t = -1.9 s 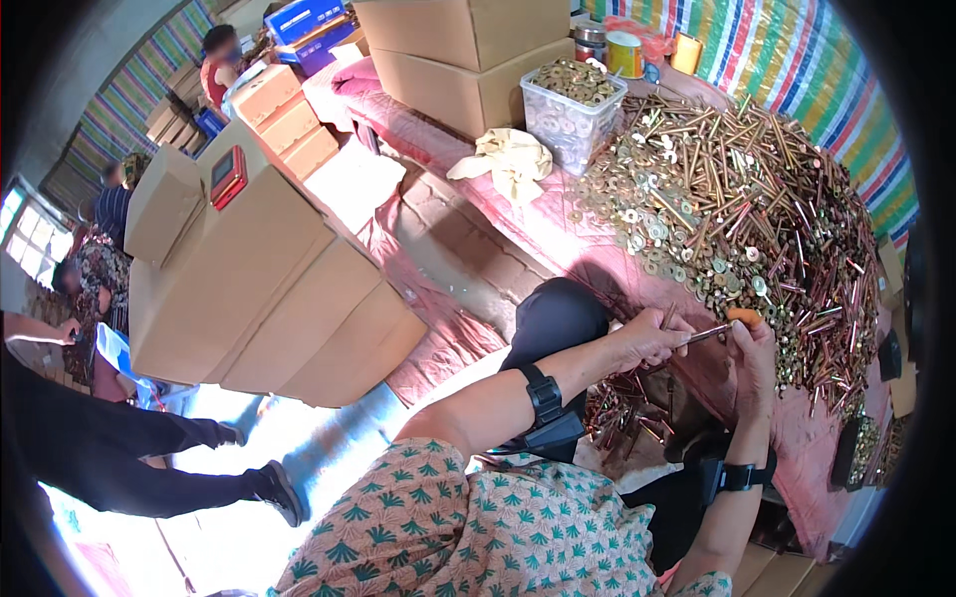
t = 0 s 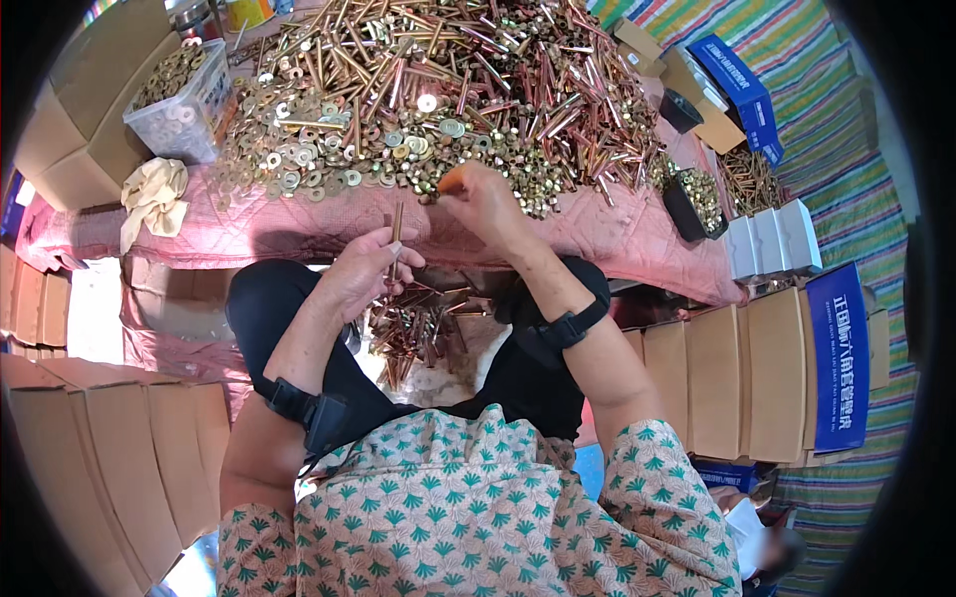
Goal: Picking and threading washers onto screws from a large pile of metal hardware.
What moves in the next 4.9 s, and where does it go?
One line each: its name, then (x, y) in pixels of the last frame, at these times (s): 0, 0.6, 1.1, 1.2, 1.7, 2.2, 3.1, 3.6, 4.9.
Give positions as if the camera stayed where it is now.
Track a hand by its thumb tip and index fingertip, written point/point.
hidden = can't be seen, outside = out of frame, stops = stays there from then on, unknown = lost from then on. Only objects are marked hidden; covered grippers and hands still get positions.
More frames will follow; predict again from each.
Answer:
long brass bolt: (396, 239) (409, 228) (415, 211) (412, 207) (407, 205) (405, 202) (408, 200) (411, 207) (418, 222)
copper-colored metal sleeve: hidden hidden hidden hidden hidden hidden hidden (474, 138) (431, 209)
left hand: (402, 243)/(413, 238) (414, 238)/(424, 237) (422, 221)/(429, 220) (417, 217)/(424, 215) (409, 214)/(415, 213) (408, 213)/(411, 205) (403, 220)/(400, 210) (409, 223)/(408, 211) (411, 225)/(414, 217)
right hand: (444, 199)/(446, 189) (462, 122)/(459, 122) (440, 144)/(442, 136) (426, 150)/(430, 140) (416, 169)/(415, 159) (430, 177)/(438, 178) (488, 110)/(486, 109) (478, 133)/(479, 140) (445, 198)/(437, 194)

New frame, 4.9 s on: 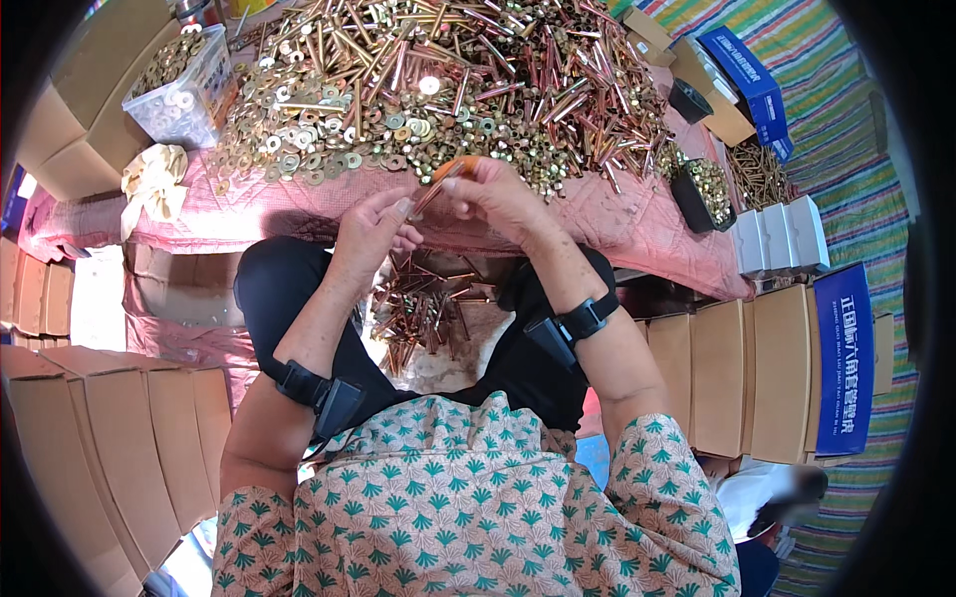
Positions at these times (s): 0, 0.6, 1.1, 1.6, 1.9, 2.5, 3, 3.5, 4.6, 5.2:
long brass bolt: (418, 206) (407, 194) (417, 192) (426, 202) (423, 201) (420, 201) (419, 203) (415, 206) (386, 187) (403, 195)
copper-colored metal sleeve: (432, 193) (412, 182) (421, 186) (429, 197) (426, 198) (422, 198) (422, 200) (416, 203) (387, 182) (405, 192)
small brass nut: hidden hidden (460, 161) (453, 171) (448, 171) (442, 169) hidden hidden hidden hidden
left hand: (411, 208)/(415, 201) (393, 206)/(402, 206) (399, 213)/(404, 206) (401, 222)/(408, 213) (397, 223)/(404, 213) (396, 223)/(408, 214) (396, 222)/(404, 213) (394, 224)/(401, 217) (369, 202)/(378, 198) (387, 210)/(394, 206)
right hand: (445, 181)/(438, 177) (457, 180)/(445, 168) (461, 166)/(456, 152) (461, 175)/(452, 159) (453, 173)/(445, 159) (448, 172)/(439, 160) (437, 168)/(437, 161) (437, 165)/(433, 163) (437, 182)/(429, 175) (436, 169)/(432, 156)

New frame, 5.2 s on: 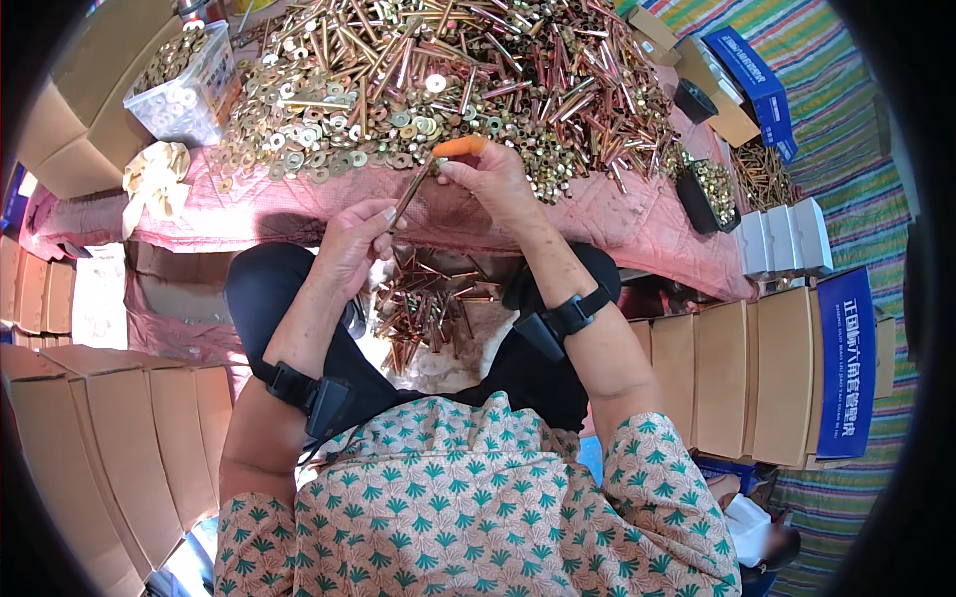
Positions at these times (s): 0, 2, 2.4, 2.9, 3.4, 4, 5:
long brass bolt: (409, 194) (417, 204) (419, 209) (422, 219) hidden hidden hidden
copper-colored metal sleeve: (411, 191) (420, 201) (422, 206) (425, 216) hidden hidden hidden
left hand: (392, 209)/(400, 205) (393, 220)/(400, 215) (398, 226)/(405, 219) (400, 232)/(408, 229) (320, 117)/(330, 125) (320, 97)/(316, 105) (360, 68)/(357, 79)
right hand: (443, 168)/(439, 155) (441, 171)/(438, 166) (441, 181)/(444, 177) (439, 181)/(448, 187) (464, 164)/(466, 174) (442, 191)/(444, 187) (440, 206)/(444, 202)

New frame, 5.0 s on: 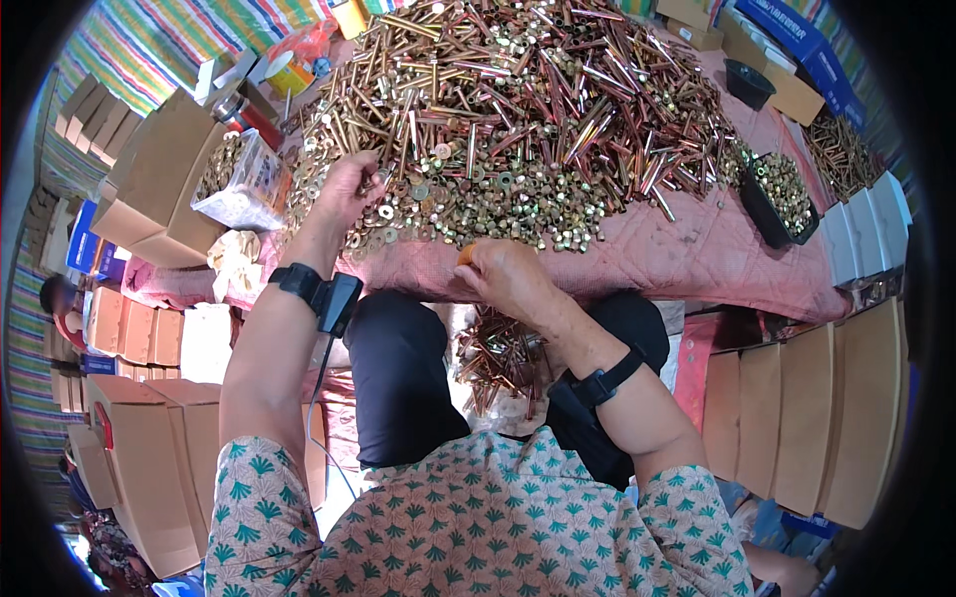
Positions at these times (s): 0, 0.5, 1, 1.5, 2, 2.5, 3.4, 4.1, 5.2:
bunch of brass bolts: (367, 184) (346, 180) (327, 178) (318, 179) hidden hidden (375, 175) (351, 221) (288, 284)
left hand: (376, 149)/(377, 159) (391, 168)/(391, 179) (338, 145)/(333, 155) (321, 155)/(325, 157) (333, 142)/(328, 133) (329, 154)/(337, 132) (388, 137)/(385, 146) (356, 192)/(362, 184) (283, 275)/(295, 266)
right hand: (463, 271)/(470, 265) (457, 274)/(463, 268) (458, 282)/(461, 278) (456, 285)/(459, 280) (462, 285)/(461, 283) (461, 287)/(459, 281) (458, 281)/(456, 276) (461, 280)/(458, 276) (419, 279)/(415, 273)

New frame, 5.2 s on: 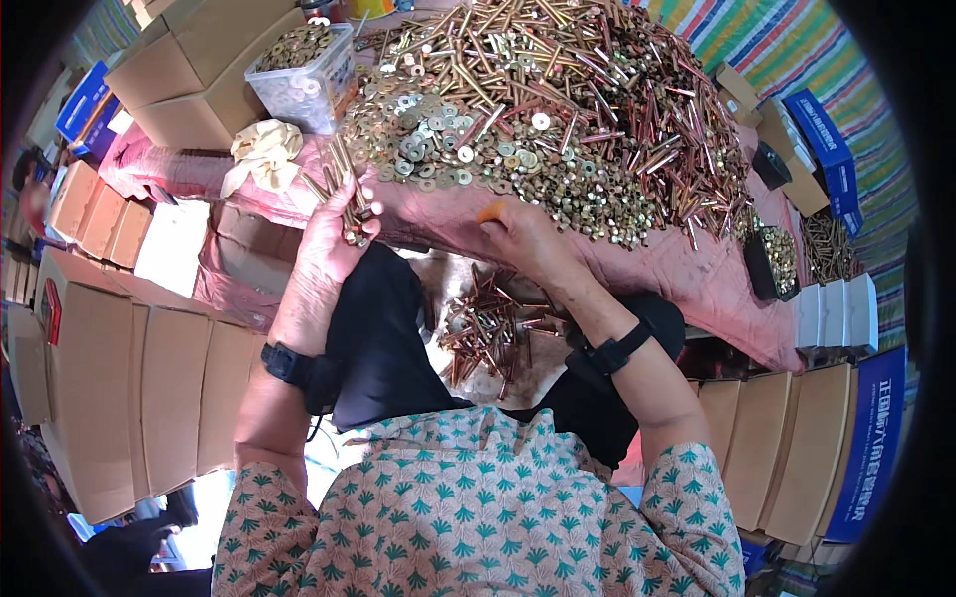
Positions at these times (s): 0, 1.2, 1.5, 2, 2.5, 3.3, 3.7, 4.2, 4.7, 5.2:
bunch of brass bolts: (345, 190) (406, 191) (465, 214) (489, 218) (491, 215) (484, 222) (485, 221) (485, 221) (496, 222) (501, 227)
copper-colored metal sleeve: (568, 133) (568, 133) (568, 133) (568, 133) (568, 133) (571, 134) (573, 135) (525, 180) (554, 181) (586, 183)
left hand: (346, 177)/(359, 173) (415, 197)/(421, 196) (475, 215)/(475, 219) (506, 229)/(505, 227) (509, 224)/(507, 222) (500, 236)/(500, 234) (501, 228)/(498, 231) (500, 231)/(498, 231) (512, 235)/(511, 232) (518, 242)/(516, 233)
right hand: (487, 228)/(482, 221) (485, 198)/(465, 180) (512, 198)/(497, 173) (521, 219)/(522, 178) (531, 217)/(550, 163) (573, 130)/(588, 134) (570, 135)/(575, 135) (527, 191)/(537, 182) (541, 190)/(550, 183) (576, 188)/(572, 180)

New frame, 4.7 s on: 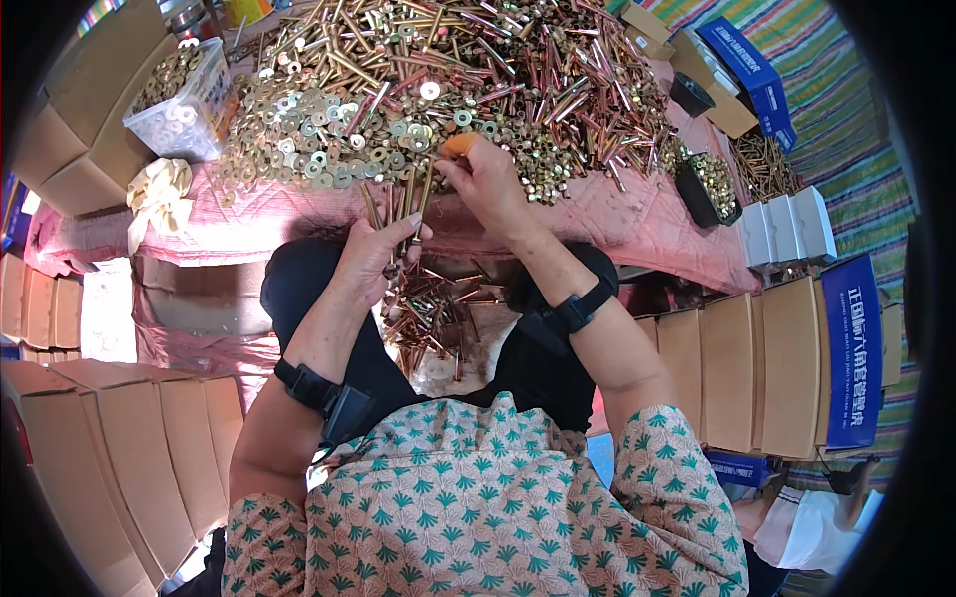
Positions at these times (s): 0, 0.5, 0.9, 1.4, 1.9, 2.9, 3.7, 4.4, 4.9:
bunch of brass bolts: (399, 209) (405, 214) (408, 215) (411, 221) (413, 217) (402, 217) (363, 207) (380, 206) (377, 203)
copper-colored metal sleeve: (454, 151) (488, 147) (494, 152) (481, 169) (487, 165) (452, 203) (404, 182) (424, 189) (415, 184)
left hand: (419, 219)/(417, 216) (426, 226)/(423, 216) (428, 230)/(424, 225) (430, 237)/(428, 232) (432, 231)/(429, 224) (425, 224)/(425, 225) (393, 215)/(387, 204) (409, 219)/(405, 211) (408, 210)/(403, 201)
right hand: (441, 164)/(449, 155) (479, 154)/(473, 146) (503, 139)/(493, 144) (480, 159)/(473, 160) (499, 148)/(491, 150) (461, 169)/(459, 178) (437, 189)/(432, 181) (448, 162)/(444, 158) (442, 193)/(435, 186)

